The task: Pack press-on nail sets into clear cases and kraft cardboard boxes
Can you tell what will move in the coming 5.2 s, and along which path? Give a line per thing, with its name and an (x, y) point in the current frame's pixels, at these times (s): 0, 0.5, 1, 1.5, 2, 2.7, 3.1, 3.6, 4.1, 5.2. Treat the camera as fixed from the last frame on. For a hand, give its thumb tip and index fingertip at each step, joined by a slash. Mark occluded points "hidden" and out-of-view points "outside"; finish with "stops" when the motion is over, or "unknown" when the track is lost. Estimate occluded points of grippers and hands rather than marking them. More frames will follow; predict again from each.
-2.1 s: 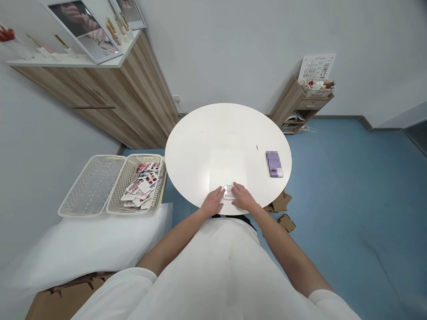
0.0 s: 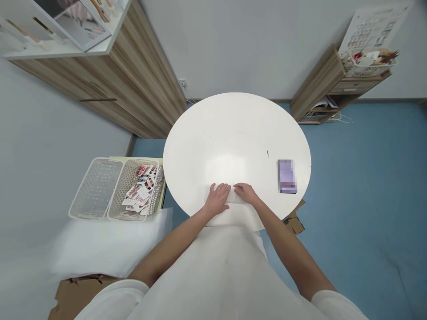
white foam wrapping sheet: (228, 190) (227, 196) (223, 205) (221, 201) (220, 197) (226, 194) (225, 195) (219, 193) (214, 196) (219, 194)
left hand: (229, 205)/(233, 188) (226, 209)/(228, 194) (221, 224)/(224, 206) (212, 206)/(215, 203) (206, 197)/(204, 200) (218, 207)/(223, 198) (217, 209)/(223, 197) (216, 209)/(222, 197) (208, 202)/(200, 196) (219, 215)/(222, 206)
right hand: (236, 190)/(232, 188) (229, 209)/(226, 193) (228, 225)/(225, 211) (228, 208)/(228, 206) (234, 198)/(233, 201) (236, 201)/(246, 193) (235, 202)/(244, 194) (227, 200)/(226, 195) (226, 205)/(222, 198) (224, 203)/(222, 200)

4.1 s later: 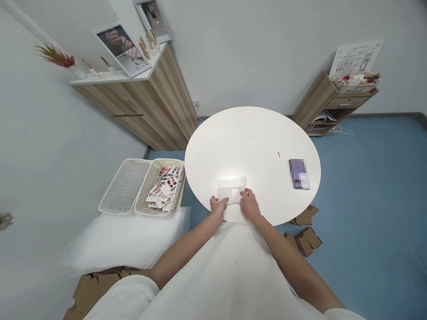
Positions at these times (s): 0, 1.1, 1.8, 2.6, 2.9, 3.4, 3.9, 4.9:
white foam wrapping sheet: (231, 193) (236, 190) (238, 189) (240, 193) (240, 192) (239, 193) (224, 186) (197, 166)
left hand: (226, 198)/(217, 193) (238, 209)/(240, 201) (237, 202)/(239, 192) (237, 196)/(235, 195) (235, 194)/(228, 188) (235, 199)/(230, 198) (219, 195)/(217, 192) (196, 176)/(193, 170)
right hand: (243, 200)/(239, 194) (241, 198)/(239, 196) (239, 208)/(235, 193) (244, 191)/(242, 187) (246, 203)/(244, 194) (246, 206)/(244, 196) (229, 199)/(227, 189) (200, 178)/(201, 169)

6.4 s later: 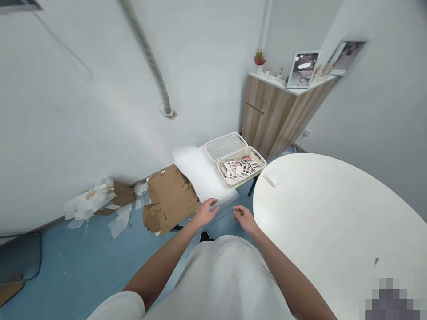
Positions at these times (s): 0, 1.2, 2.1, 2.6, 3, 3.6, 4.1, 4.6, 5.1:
kraft cardboard box: hidden (164, 202) (186, 187) (236, 193) (290, 222) (298, 233) (304, 232) stops
left hand: (219, 208)/(219, 202) (156, 212)/(163, 209) (159, 205)/(155, 200) (205, 199)/(207, 191) (254, 214)/(257, 205) (270, 216)/(272, 210) (274, 223)/(280, 213) (272, 230)/(284, 233) (280, 237)/(294, 232)
right hand: (234, 212)/(232, 210) (178, 199)/(186, 185) unknown

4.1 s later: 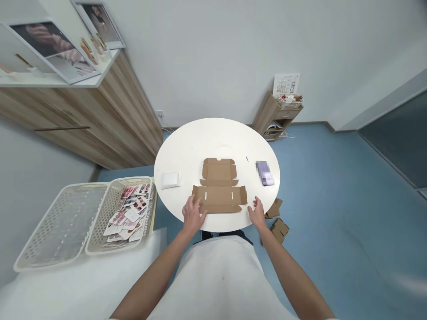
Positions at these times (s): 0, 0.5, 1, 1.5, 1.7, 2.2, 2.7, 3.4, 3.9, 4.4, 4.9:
kraft cardboard box: (220, 189) (219, 187) (221, 185) (221, 186) (218, 193) (217, 198) (215, 198) (214, 198) stops
left hand: (204, 210)/(200, 198) (209, 213)/(215, 204) (216, 210)/(218, 195) (219, 209)/(215, 184) (217, 215)/(216, 191) (210, 223)/(208, 196) (198, 214)/(187, 197) (201, 212)/(200, 202) (198, 212)/(193, 206) (198, 213)/(195, 204) (206, 229)/(201, 198)
right hand: (250, 206)/(255, 195) (242, 175)/(241, 174) (234, 174)/(233, 177) (235, 178)/(234, 182) (233, 186)/(233, 183) (228, 222)/(222, 195) (227, 221)/(222, 195) (225, 219)/(220, 195) (221, 228)/(219, 197) (221, 229)/(219, 197) (222, 224)/(223, 195)

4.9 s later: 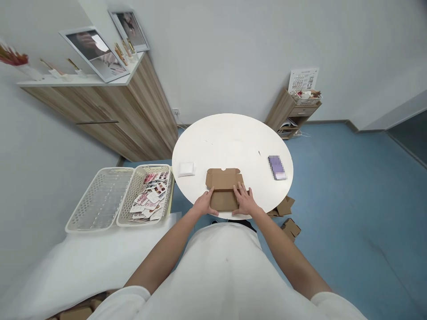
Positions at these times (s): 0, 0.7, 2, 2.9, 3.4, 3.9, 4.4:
kraft cardboard box: (224, 189) (226, 189) (231, 189) (245, 170) stops
left hand: (218, 216)/(214, 187) (220, 215)/(214, 188) (229, 214)/(216, 193) (235, 185)/(231, 182) (234, 187)/(228, 184) (194, 184)/(187, 181) (185, 174)/(181, 170)
right hand: (233, 213)/(235, 186) (244, 198)/(246, 193) (244, 201)/(247, 202) (260, 185)/(258, 181) (260, 187)/(262, 181) (217, 190)/(216, 186) (190, 171)/(195, 168)

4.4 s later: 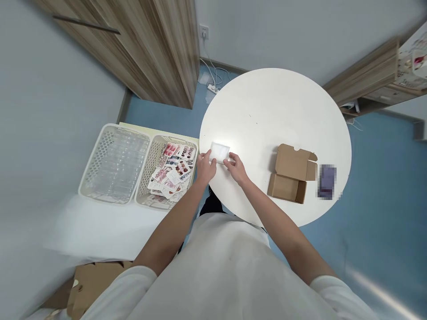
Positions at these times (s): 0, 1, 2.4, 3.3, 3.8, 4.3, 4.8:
white foam wrapping sheet: (220, 152) (273, 177) (257, 180) (257, 180) (257, 180) (257, 180) hidden
kraft cardboard box: (291, 175) (291, 175) (273, 177) (268, 177) (275, 171) (272, 188) (267, 195)
left hand: (215, 159)/(210, 150) (278, 195)/(274, 180) (263, 196)/(257, 185) unknown
right hand: (225, 161)/(229, 153) (291, 194)/(289, 184) (286, 204)/(284, 192) (303, 182)/(295, 178) (314, 166)/(289, 165) (317, 194)/(292, 182) (291, 206)/(282, 193)

